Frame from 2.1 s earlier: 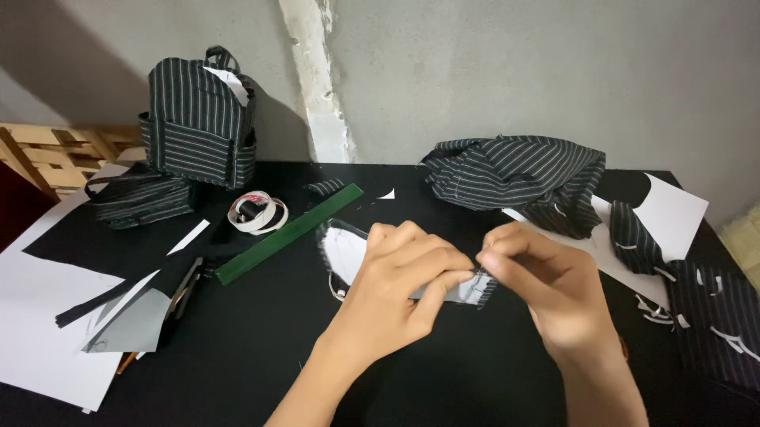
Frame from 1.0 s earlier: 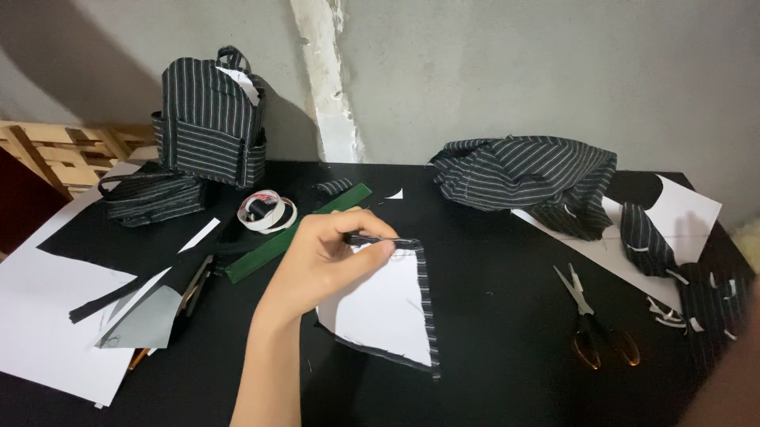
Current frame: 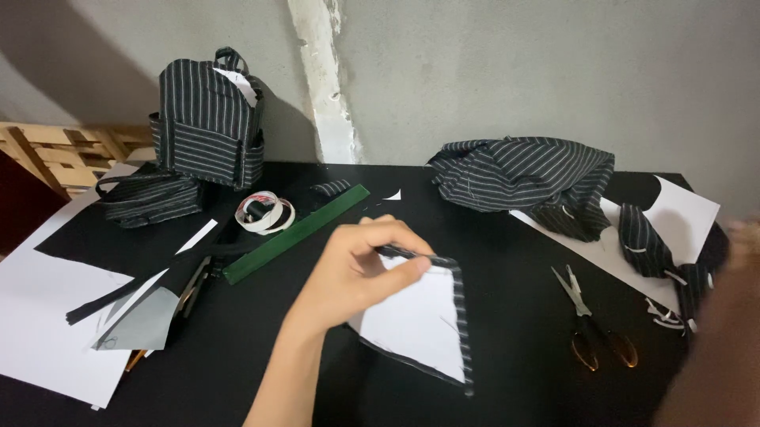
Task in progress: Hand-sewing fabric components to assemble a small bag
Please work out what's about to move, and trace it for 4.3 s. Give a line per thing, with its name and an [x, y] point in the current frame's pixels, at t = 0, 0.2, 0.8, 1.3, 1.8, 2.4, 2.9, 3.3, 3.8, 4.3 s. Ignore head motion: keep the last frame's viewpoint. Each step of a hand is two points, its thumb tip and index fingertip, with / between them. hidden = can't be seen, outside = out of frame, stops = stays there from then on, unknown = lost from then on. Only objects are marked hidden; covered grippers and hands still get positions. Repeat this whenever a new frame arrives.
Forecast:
striped fabric panel with white lining: [410, 318] [434, 337] [435, 336] [430, 334] [425, 337] [428, 336] [434, 343] [434, 341] [433, 339] [436, 314]
sewing needle with black thread: hidden hidden [464, 315] [460, 315] [459, 311] [460, 307] [471, 304] [476, 305] [470, 310] [466, 256]
left hand: [428, 266]/[433, 260] [443, 285]/[445, 287] [448, 302]/[457, 322] [449, 305]/[454, 320] [451, 309]/[458, 313] [456, 305]/[457, 306] [462, 315]/[458, 313] [464, 313]/[463, 311] [466, 312]/[460, 303] [456, 271]/[448, 274]
right hand: [711, 222]/[718, 218] [573, 237]/[567, 240] [485, 282]/[470, 307] [478, 277]/[463, 308] [477, 283]/[466, 309] [471, 286]/[466, 308] [477, 285]/[480, 298] [487, 277]/[490, 302] [484, 279]/[487, 314] [495, 265]/[493, 260]

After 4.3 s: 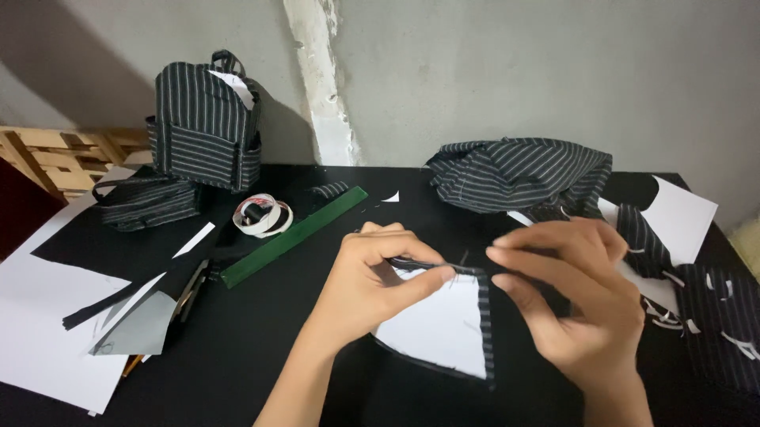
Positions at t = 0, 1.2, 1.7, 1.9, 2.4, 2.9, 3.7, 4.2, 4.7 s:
striped fabric panel with white lining: [433, 318] [272, 224] [255, 225] [261, 225] [444, 298] [439, 302] [428, 289] [406, 267] [410, 271]
left hand: [453, 274]/[445, 278] [285, 179]/[284, 198] [257, 174]/[253, 193] [275, 177]/[269, 191] [447, 258]/[445, 250] [454, 262]/[450, 255] [457, 262]/[453, 259] [458, 263]/[463, 271] [464, 261]/[465, 263]
right hand: [492, 269]/[490, 264] [711, 222]/[704, 203] unknown

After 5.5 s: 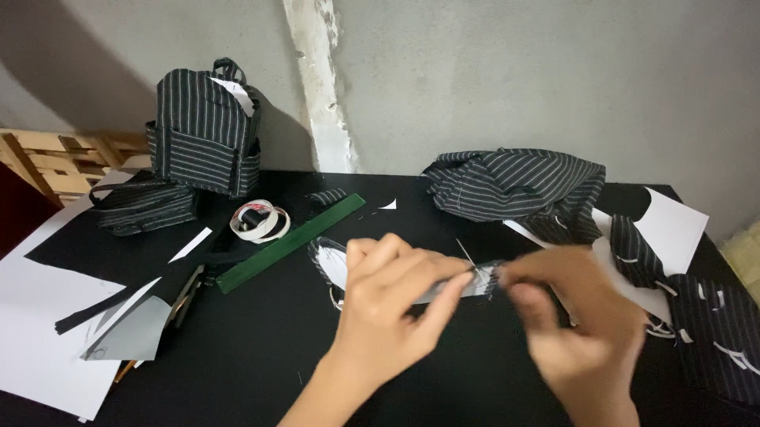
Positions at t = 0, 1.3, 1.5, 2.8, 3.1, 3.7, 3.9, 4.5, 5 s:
striped fabric panel with white lining: [416, 281] [451, 313] [426, 334] [379, 334] [412, 316] [410, 350] [409, 347] [407, 347] [407, 353]
sewing needle with black thread: [465, 253] [506, 276] hidden hidden hidden [441, 334] [440, 335] [437, 331] [438, 322]
left hand: [468, 274]/[468, 278] [472, 298]/[478, 290] [438, 279]/[446, 273] [396, 284]/[401, 278] [422, 298]/[427, 307] [419, 310]/[427, 335] [422, 307]/[427, 335] [425, 314]/[428, 333] [427, 320]/[421, 319]
right hand: [520, 279]/[508, 274] [537, 257]/[534, 279] [681, 232]/[663, 235] unknown

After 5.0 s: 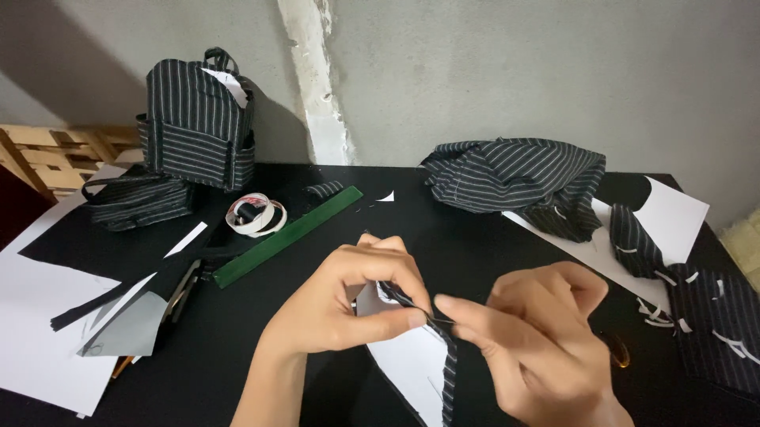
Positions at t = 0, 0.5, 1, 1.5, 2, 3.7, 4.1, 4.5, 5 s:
striped fabric panel with white lining: [410, 352] [402, 355] [421, 361] [420, 357] [435, 352] [234, 225] [381, 246] [436, 301] [431, 293]
sewing needle with black thread: [441, 320] [431, 305] [439, 311] [459, 300] [476, 291] hidden hidden [461, 271] [462, 260]
left hand: [429, 318]/[423, 317] [425, 302]/[430, 306] [435, 309]/[441, 311] [442, 305]/[446, 303] [460, 298]/[463, 293] [252, 179]/[246, 200] [358, 209]/[354, 208] [452, 262]/[449, 255] [450, 262]/[447, 258]
right hand: [472, 304]/[438, 311] [465, 295]/[440, 308] [464, 300]/[445, 311] [464, 297]/[453, 289] [486, 280]/[483, 286] unknown

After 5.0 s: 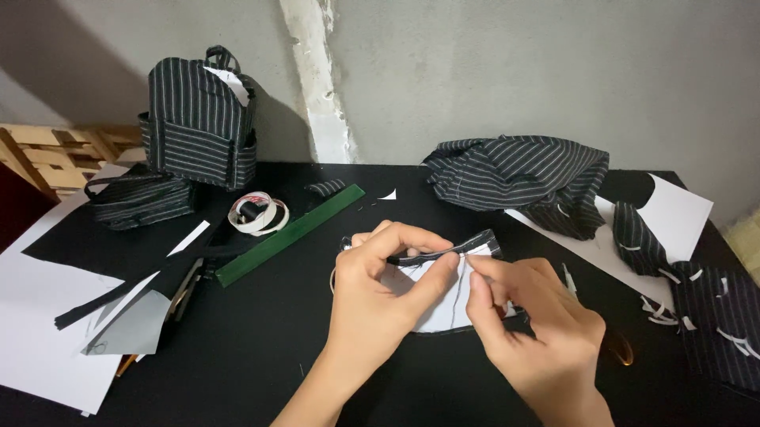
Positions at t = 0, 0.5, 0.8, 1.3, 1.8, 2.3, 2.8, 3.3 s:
striped fabric panel with white lining: [433, 291] [422, 279] [399, 255] [412, 246] [395, 253] [404, 261] [451, 305] [465, 317]
sewing needle with black thread: [464, 257] [465, 257] [467, 257] [470, 259] [473, 261] [467, 248] [493, 264] hidden
left hand: [452, 259]/[449, 255] [455, 262]/[450, 258] [461, 259]/[457, 271] [471, 268]/[465, 271] [458, 255]/[457, 251] [452, 261]/[461, 274] [473, 279]/[475, 281] [457, 263]/[458, 275]
right hand: [482, 267]/[477, 278] [478, 267]/[474, 276] [482, 270]/[476, 274] [489, 269]/[486, 267] [487, 274]/[489, 292] [528, 244]/[513, 251] [511, 259]/[502, 267] [527, 249]/[517, 256]

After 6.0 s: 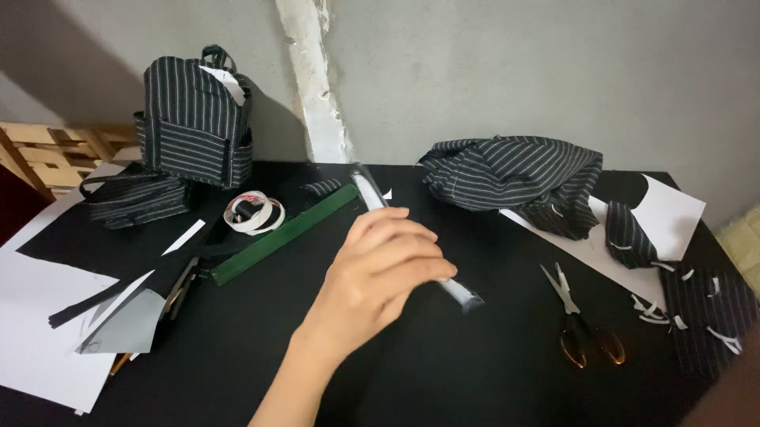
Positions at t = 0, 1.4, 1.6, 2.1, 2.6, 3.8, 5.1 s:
striped fabric panel with white lining: [416, 243] [403, 297] [402, 298] [375, 276] [421, 305] [429, 359] [421, 330]
sewing needle with black thread: hidden [485, 320] [483, 318] [477, 298] [474, 303] hidden hidden
left hand: [439, 267]/[450, 272] [453, 312]/[472, 310] [460, 306]/[471, 309] [458, 300]/[467, 296] [454, 295]/[466, 306] [453, 279]/[451, 290] [434, 249]/[436, 254]

